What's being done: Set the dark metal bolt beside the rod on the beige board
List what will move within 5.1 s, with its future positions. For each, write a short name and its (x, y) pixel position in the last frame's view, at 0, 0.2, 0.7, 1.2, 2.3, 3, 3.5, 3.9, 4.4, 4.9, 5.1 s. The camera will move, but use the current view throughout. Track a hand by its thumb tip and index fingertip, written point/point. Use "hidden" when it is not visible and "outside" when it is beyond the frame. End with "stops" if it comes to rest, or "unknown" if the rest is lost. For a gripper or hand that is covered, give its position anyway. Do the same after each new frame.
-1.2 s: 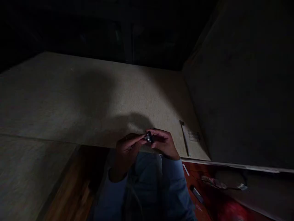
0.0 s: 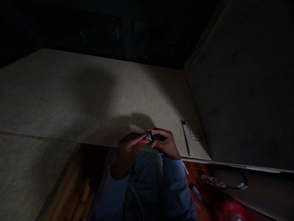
dark metal bolt (razor-shaped): (149, 137) (149, 136) (148, 135) (153, 141) (169, 145) (174, 136) (177, 131) stops
left hand: (146, 140)/(150, 136) (146, 139)/(150, 137) (145, 137)/(149, 135) (147, 142)/(152, 141) (163, 153)/(165, 147) (176, 136)/(174, 138) (180, 130)/(177, 131) (181, 131)/(177, 129) (172, 132)/(172, 130) (136, 123)/(138, 121) (137, 124)/(140, 123)
right hand: (150, 146)/(150, 132) (150, 146)/(150, 132) (149, 143)/(148, 130) (153, 151)/(153, 136) (169, 151)/(169, 138) (189, 145)/(187, 138) (187, 142)/(186, 139) (187, 141)/(187, 139) (189, 141)/(188, 138) (149, 134)/(146, 134) (146, 135)/(143, 134)

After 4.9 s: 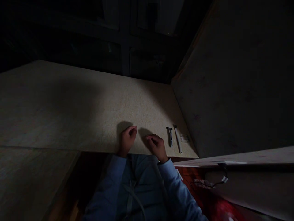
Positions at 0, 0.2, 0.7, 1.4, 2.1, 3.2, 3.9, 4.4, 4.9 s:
right hand: (148, 138)/(145, 139) (145, 139)/(142, 139) (145, 141)/(142, 140) (137, 152)/(140, 136) (140, 155)/(140, 136) (140, 155)/(140, 136) (140, 155)/(140, 136) (140, 160)/(139, 141) (189, 139)/(185, 132)

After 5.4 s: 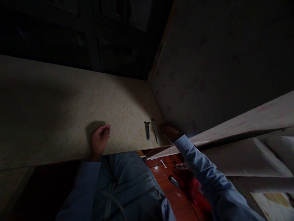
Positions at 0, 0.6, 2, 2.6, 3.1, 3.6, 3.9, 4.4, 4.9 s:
right hand: (165, 131)/(159, 128) (164, 133)/(157, 131) (166, 135)/(164, 133) (164, 131)/(157, 128) (163, 131)/(156, 130) (163, 131)/(157, 131) (162, 132)/(157, 131) (159, 137)/(157, 134) (159, 138)/(157, 137)

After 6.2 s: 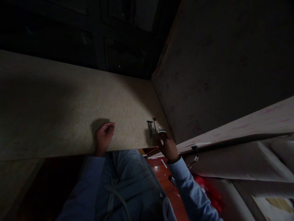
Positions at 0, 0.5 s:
right hand: (159, 140)/(155, 136) (138, 144)/(133, 140)

